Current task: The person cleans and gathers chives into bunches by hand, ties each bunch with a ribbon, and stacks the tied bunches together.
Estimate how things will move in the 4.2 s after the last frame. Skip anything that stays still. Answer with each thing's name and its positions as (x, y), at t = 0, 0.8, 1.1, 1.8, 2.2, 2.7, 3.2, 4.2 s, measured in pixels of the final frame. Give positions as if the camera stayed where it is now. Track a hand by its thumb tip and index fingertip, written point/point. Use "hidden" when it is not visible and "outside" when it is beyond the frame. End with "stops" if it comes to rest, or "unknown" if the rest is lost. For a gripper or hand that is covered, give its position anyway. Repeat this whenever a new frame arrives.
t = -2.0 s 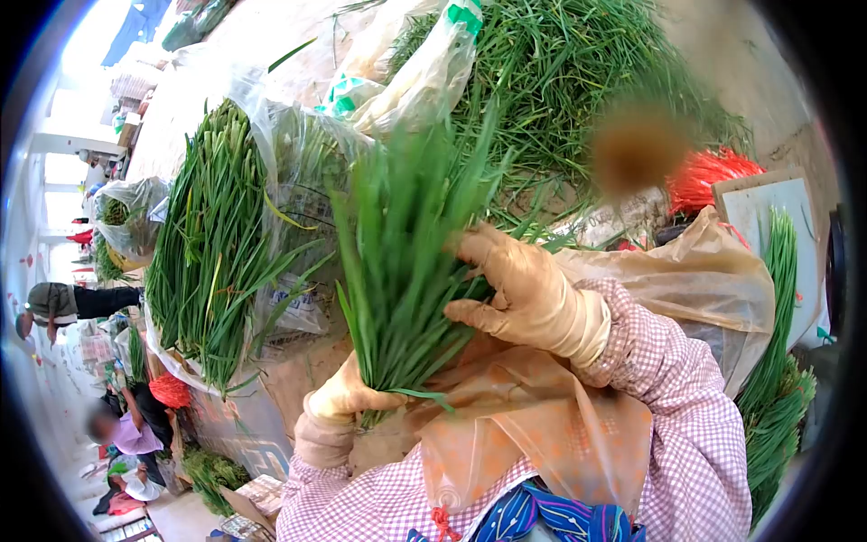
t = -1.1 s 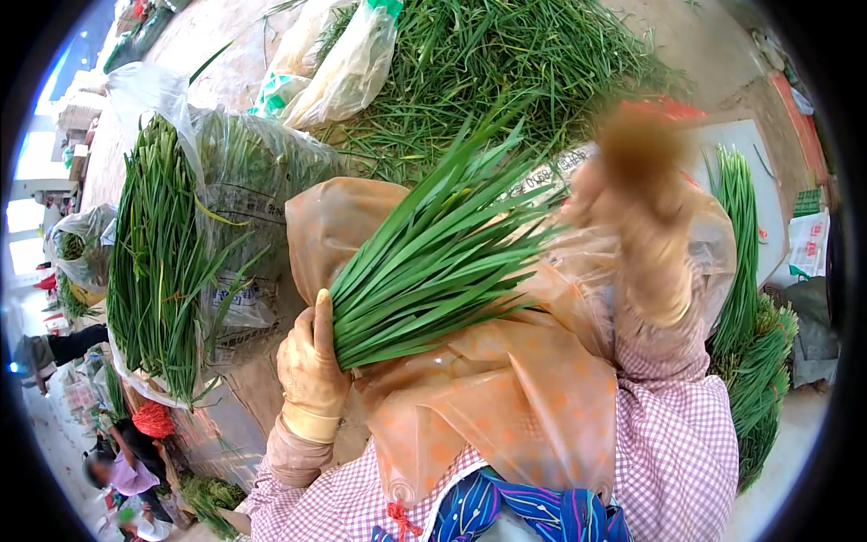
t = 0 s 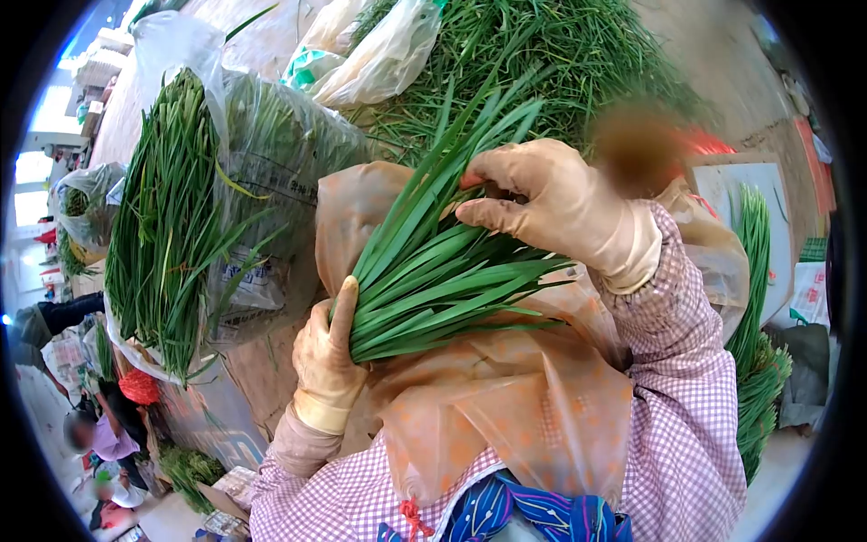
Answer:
bunch of green chives: (436, 257) (356, 211) (298, 233) (296, 226) (403, 186) (729, 250) (752, 259) hidden
left hand: (359, 334)/(346, 277) (359, 348)/(335, 280) (330, 369)/(345, 333) (315, 405)/(358, 326) (350, 368)/(418, 286) (717, 157)/(705, 229) (670, 236)/(658, 226) (120, 355)/(110, 358)
right hand: (470, 208)/(474, 183) (592, 110)/(575, 90) (549, 168)/(548, 150) (448, 290)/(433, 260) (400, 365)/(365, 361) (754, 287)/(775, 228) (731, 250)/(756, 222) (112, 275)/(106, 265)

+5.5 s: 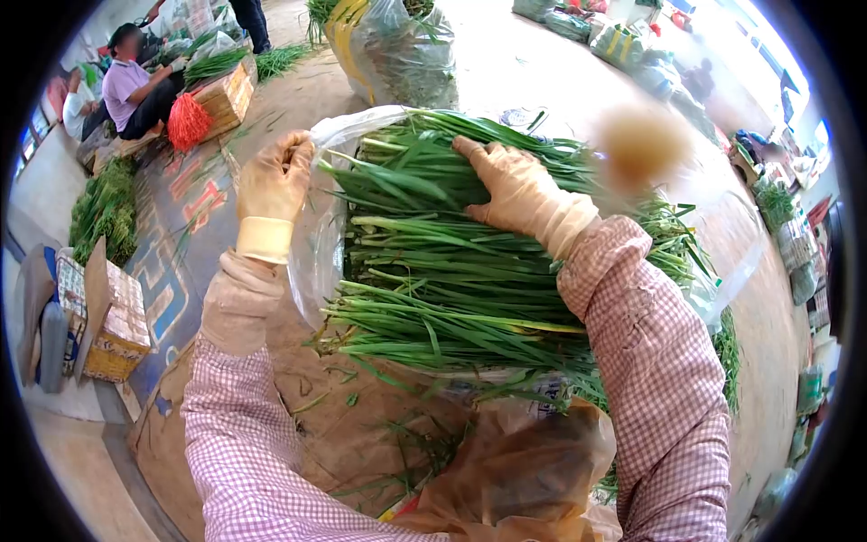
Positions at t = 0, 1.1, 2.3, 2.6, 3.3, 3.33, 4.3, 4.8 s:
bunch of green chives: (454, 165) (472, 140) (452, 149) (461, 146) (478, 111) (485, 106) (496, 104) (562, 113)
large clear plastic bag of chives: (461, 264) (465, 266) (463, 276) (462, 273) (450, 293) (451, 291) (507, 262) (507, 262)
left hand: (306, 143)/(306, 139) (363, 103)/(366, 73) (379, 55)/(369, 55) (388, 52)/(375, 50) (359, 167)/(355, 162) (359, 165)/(356, 160) (482, 128)/(476, 111) (473, 155)/(460, 118)
right hand: (472, 209)/(462, 146) (488, 163)/(486, 148) (467, 166)/(452, 134) (463, 168)/(452, 131) (476, 143)/(467, 118) (482, 138)/(472, 116) (480, 144)/(475, 118) (546, 111)/(537, 100)

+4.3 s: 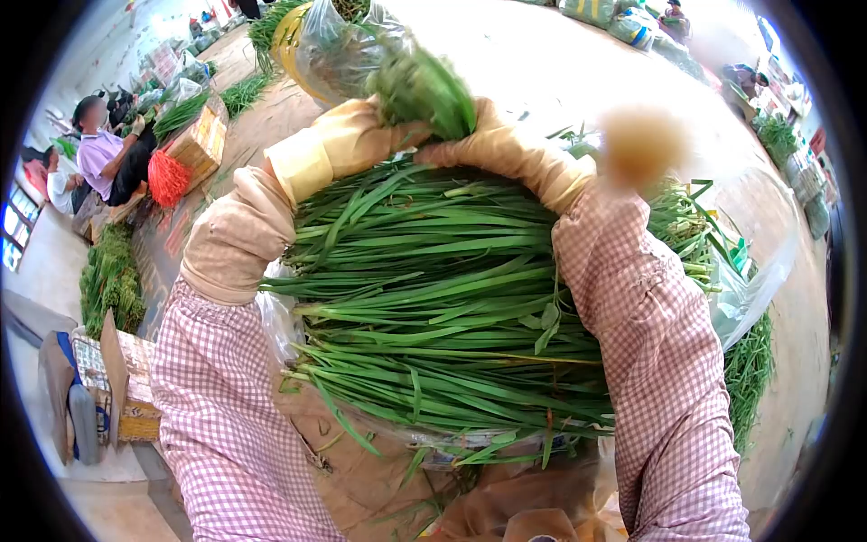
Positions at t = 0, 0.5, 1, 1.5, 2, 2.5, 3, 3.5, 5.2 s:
bunch of green chives: (433, 106) (518, 97) (736, 167) (767, 384) (709, 501) (682, 516) (676, 531) outside (646, 522)
few loose chive stalks: hidden hidden hidden hidden (631, 249) (660, 221) (757, 365) (732, 489) hidden
left hand: (422, 141)/(417, 119) (415, 180)/(399, 132) (409, 186)/(388, 158) (584, 152)/(565, 84) (579, 237)/(597, 209) (627, 178)/(624, 168) (817, 322)/(829, 220) (776, 453)/(775, 441) outside/(650, 540)
right hand: (419, 165)/(412, 130) (494, 100)/(482, 88) unknown

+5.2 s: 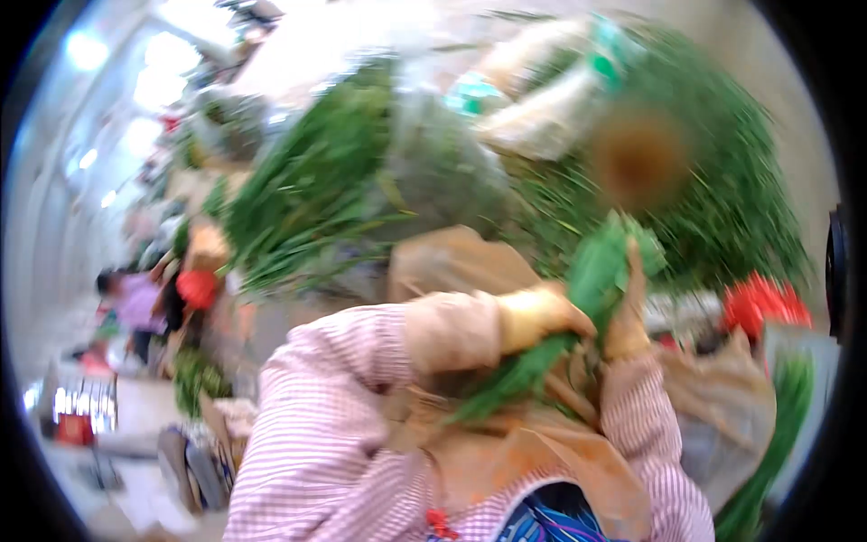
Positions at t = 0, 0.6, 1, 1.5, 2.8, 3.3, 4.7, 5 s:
bunch of green chives: (569, 318) (570, 298) (557, 205) (459, 308) (467, 311) (469, 306) (470, 288) (476, 313)
left hand: (556, 350)/(590, 342) (598, 314)/(599, 304) (569, 251)/(560, 242) (421, 372)/(425, 341) (432, 394)/(454, 372) (430, 392)/(462, 368) (425, 397)/(449, 375) (444, 394)/(454, 394)
right hand: (639, 239)/(604, 235) (590, 254)/(572, 265) (637, 209)/(611, 193) (532, 245)/(480, 234) (520, 343)/(525, 342) (536, 377)/(516, 364) (625, 185)/(629, 183) (574, 240)/(567, 230)

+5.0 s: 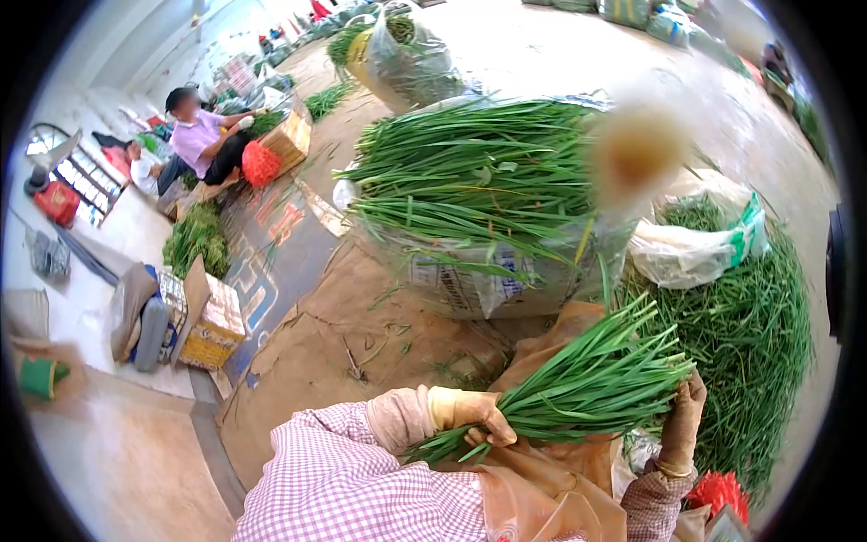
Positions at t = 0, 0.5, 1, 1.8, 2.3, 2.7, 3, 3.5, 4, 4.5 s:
bunch of green chives: (583, 386) (575, 382) (572, 378) (580, 379) (578, 379) (579, 407) (585, 412) stops
left hand: (511, 438)/(516, 442) (505, 440)/(524, 430) (500, 436)/(520, 423) (497, 435)/(523, 425) (497, 438)/(520, 423) (505, 448)/(525, 429) (507, 449)/(526, 433) (506, 446)/(525, 434) (511, 455)/(532, 446) (506, 456)/(518, 444)
right hand: (683, 376)/(675, 363) (725, 401)/(723, 396) (663, 405)/(658, 404) (672, 406)/(665, 409) (670, 399)/(666, 384) (734, 408)/(731, 405) (699, 398)/(706, 373) (657, 376)/(655, 371) (624, 438)/(638, 425) (701, 415)/(710, 399)

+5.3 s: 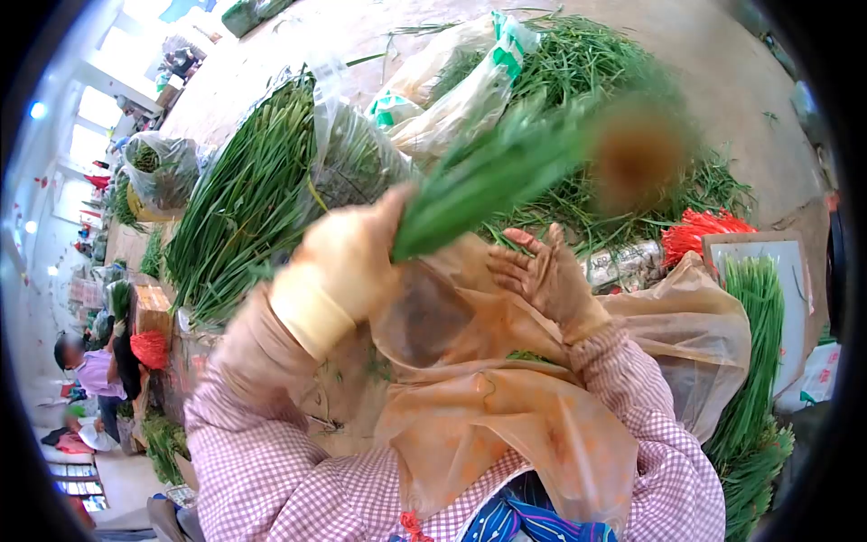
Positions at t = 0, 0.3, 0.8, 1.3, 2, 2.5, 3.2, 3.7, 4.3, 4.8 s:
bunch of green chives: (488, 190) (470, 322) (441, 345) (509, 325) (497, 323) (500, 317) (514, 325) (514, 330) (507, 317) (545, 287)
left hand: (402, 247)/(407, 191) (396, 372)/(401, 318) (371, 363)/(358, 267) (511, 362)/(534, 313) (500, 347)/(513, 303) (514, 334)/(520, 299) (523, 336)/(523, 305) (519, 336)/(517, 297) (515, 308)/(524, 296) (468, 346)/(498, 310)
right hand: (552, 223)/(511, 234) (540, 220)/(483, 224) (524, 214)/(492, 236) (528, 224)/(512, 235) (641, 186)/(652, 165) (565, 225)/(531, 216) (575, 235)/(572, 224) (502, 252)/(502, 258) (579, 270)/(542, 239) (689, 150)/(682, 159)

